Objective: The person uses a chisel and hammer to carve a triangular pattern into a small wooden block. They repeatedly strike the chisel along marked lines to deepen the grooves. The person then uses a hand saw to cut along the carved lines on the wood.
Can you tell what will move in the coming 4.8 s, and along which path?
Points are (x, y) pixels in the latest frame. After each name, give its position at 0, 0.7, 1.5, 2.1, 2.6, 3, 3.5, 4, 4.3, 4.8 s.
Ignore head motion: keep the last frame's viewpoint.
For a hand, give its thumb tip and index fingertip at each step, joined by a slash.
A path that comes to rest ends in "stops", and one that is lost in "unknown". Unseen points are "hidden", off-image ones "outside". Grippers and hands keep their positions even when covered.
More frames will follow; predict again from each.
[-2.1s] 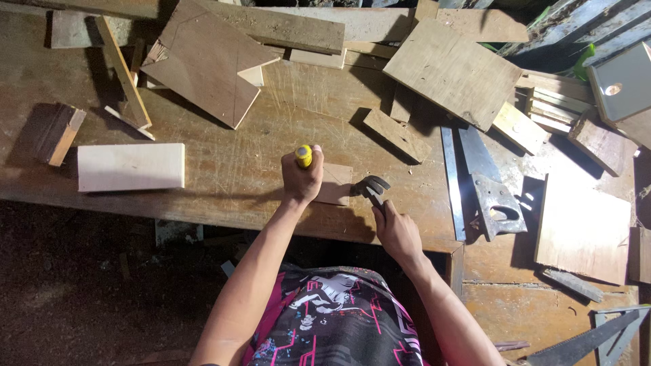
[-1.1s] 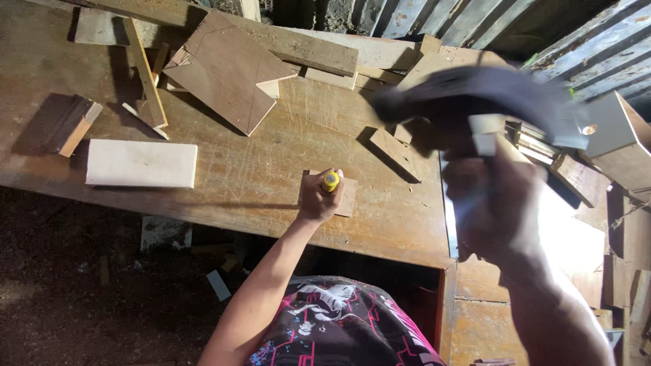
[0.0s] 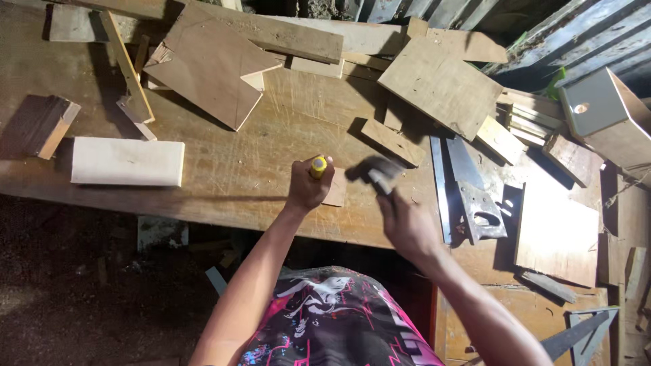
yellow-handled chisel: (318, 168) (280, 178) (306, 167) (324, 157) (330, 161) (333, 166) (338, 168) (339, 173) (338, 170) (330, 154)
claw hammer: (384, 189) (361, 214) (361, 213) (362, 214) (366, 208) (426, 154) (505, 143) (572, 148) (379, 209) (365, 220)
left hand: (333, 160)/(323, 176) (287, 158)/(288, 178) (323, 157)/(319, 176) (340, 151)/(335, 167) (344, 156)/(340, 168) (344, 161)/(337, 175) (349, 170)/(347, 172) (351, 171)/(345, 178) (352, 177)/(343, 178) (346, 149)/(337, 167)
right hand: (381, 199)/(389, 196) (361, 224)/(372, 225) (361, 222)/(372, 224) (361, 223)/(371, 224) (366, 217)/(373, 221) (408, 170)/(413, 168) (436, 176)/(432, 173) (421, 173)/(427, 167) (381, 227)/(387, 222) (366, 227)/(375, 229)

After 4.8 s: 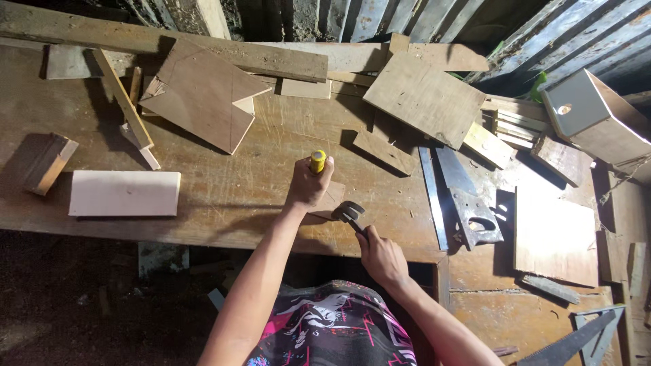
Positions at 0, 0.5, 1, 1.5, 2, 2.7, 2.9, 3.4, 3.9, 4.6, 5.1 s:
yellow-handled chisel: (317, 164) (277, 171) (306, 162) (308, 160) (311, 158) (319, 160) (320, 169) (300, 174) (322, 175) (323, 180) (322, 187)
claw hammer: (357, 227) (358, 223) (358, 223) (356, 224) (355, 222) (356, 223) (355, 223) (356, 223) (357, 221) (372, 171) (380, 178)
left hand: (332, 158)/(325, 176) (287, 148)/(285, 166) (321, 149)/(318, 164) (324, 150)/(321, 167) (327, 149)/(326, 166) (333, 153)/(330, 170) (333, 160)/(329, 176) (312, 161)/(312, 175) (333, 165)/(331, 181) (336, 169)/(332, 177) (338, 175)/(335, 184)
right hand: (358, 234)/(368, 235) (359, 232)/(367, 232) (357, 232)/(366, 233) (355, 232)/(364, 234) (354, 232)/(364, 235) (354, 232)/(364, 234) (354, 232)/(363, 234) (354, 232)/(363, 233) (356, 231)/(363, 232) (373, 180)/(389, 180) (385, 184)/(397, 183)

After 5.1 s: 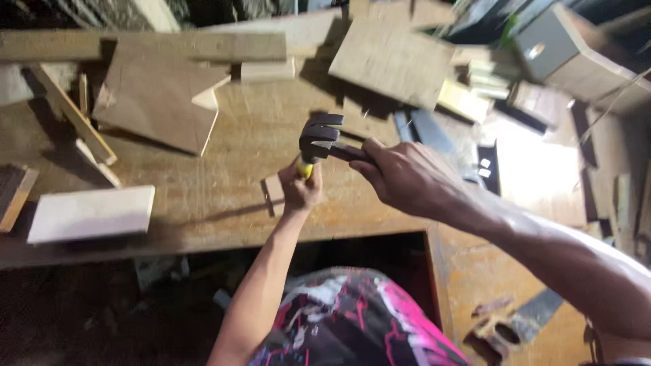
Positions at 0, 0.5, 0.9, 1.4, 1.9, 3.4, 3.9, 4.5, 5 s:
yellow-handled chisel: (304, 170) (303, 168) (305, 161) (296, 146) (276, 164) (277, 200) (273, 193) (293, 177) (302, 154)
claw hammer: (354, 155) (354, 161) (413, 110) (379, 189) (367, 200) (374, 195) (381, 190) stops
small marked wooden block: (289, 193) (289, 193) (289, 193) (289, 193) (289, 193) (316, 191) (312, 187) (313, 177) (309, 178)
left hand: (319, 156)/(317, 165) (315, 150)/(313, 157) (315, 147)/(310, 165) (307, 131)/(311, 148) (267, 133)/(270, 148) (254, 184)/(263, 196) (252, 172)/(260, 186) (276, 168)/(286, 166) (299, 133)/(301, 134)
right hand: (360, 160)/(373, 157) (355, 173)/(369, 169) (404, 117)/(390, 147) (378, 199)/(386, 199) (367, 212)/(375, 213) (370, 203)/(377, 204) (377, 194)/(380, 196) stops

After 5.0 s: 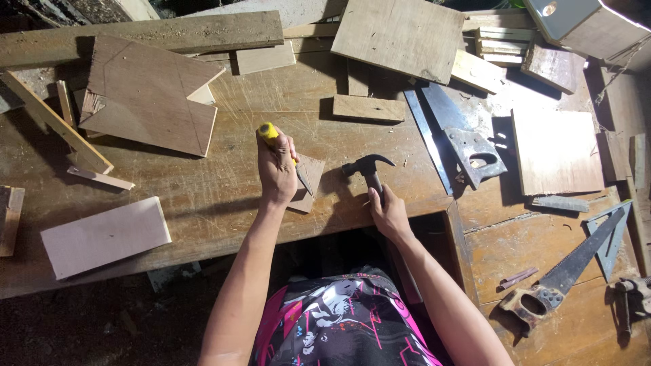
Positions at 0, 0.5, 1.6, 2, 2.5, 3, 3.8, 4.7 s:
yellow-handled chisel: (287, 158) (290, 152) (305, 138) (314, 143) (324, 149) (325, 150) (331, 147) (303, 176)
claw hammer: (374, 185) (375, 184) (375, 179) (398, 138) (433, 108) (432, 106) (388, 143) (345, 183)
left hand: (283, 136)/(285, 136) (288, 133)/(290, 133) (316, 140)/(307, 130) (328, 149)/(325, 144) (336, 156)/(331, 147) (338, 158)/(331, 150) (341, 156)/(335, 150) (319, 179)/(316, 174)
right hand: (371, 190)/(374, 195) (370, 189)/(373, 193) (371, 185)/(372, 192) (390, 144)/(390, 154) (414, 115)/(420, 120) (418, 126)/(423, 126) (382, 165)/(400, 167) (345, 195)/(357, 194)

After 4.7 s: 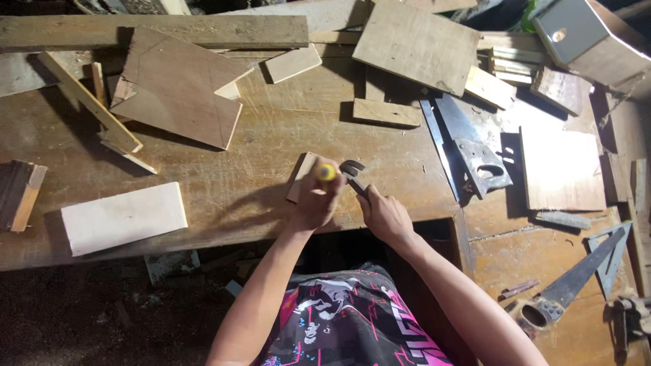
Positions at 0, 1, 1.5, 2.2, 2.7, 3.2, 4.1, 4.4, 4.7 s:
yellow-handled chisel: (325, 174) (300, 160) (292, 161) (282, 150) (316, 142) (328, 146) (342, 149) (323, 154) (334, 156)
claw hammer: (359, 186) (360, 184) (359, 185) (357, 184) (356, 183) (363, 177) (468, 83) (400, 183) (479, 93)
left hand: (342, 177)/(337, 174) (304, 139)/(296, 138) (282, 132)/(283, 138) (271, 116)/(269, 121) (324, 132)/(321, 132) (337, 146)/(328, 139) (352, 153)/(347, 148) (332, 153)/(327, 147) (345, 167)/(336, 155)
right hand: (360, 197)/(370, 197) (359, 194)/(369, 194) (359, 194)/(369, 195) (356, 194)/(365, 194) (356, 192)/(365, 193) (364, 184)/(371, 188) (440, 117)/(437, 109) (402, 188)/(415, 190) (463, 120)/(469, 125)

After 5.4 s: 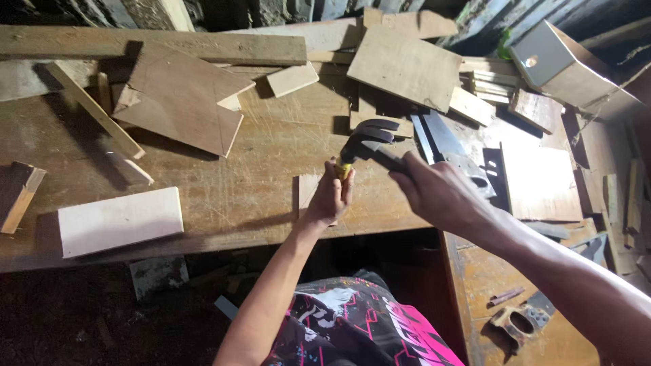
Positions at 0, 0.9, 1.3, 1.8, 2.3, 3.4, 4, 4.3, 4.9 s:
yellow-handled chisel: (343, 171) (327, 178) (303, 178) (293, 183) (304, 177) (315, 169) (316, 169) (317, 169) (321, 167)
claw hammer: (395, 164) (382, 221) (368, 232) (366, 231) (366, 231) (366, 229) (366, 230) (366, 229) (395, 203)
left hand: (348, 175)/(339, 165) (346, 185)/(328, 172) (292, 162)/(291, 159) (279, 165)/(279, 166) (300, 161)/(297, 161) (316, 156)/(311, 155) (317, 155)/(313, 154) (318, 155)/(313, 156) (334, 167)/(325, 168)
right hand: (394, 175)/(406, 176) (382, 228)/(390, 238) (368, 243)/(377, 245) (366, 242)/(375, 245) (366, 242)/(376, 245) (367, 240)/(375, 244) (366, 240)/(374, 243) (366, 240)/(374, 243) (395, 216)/(397, 216)

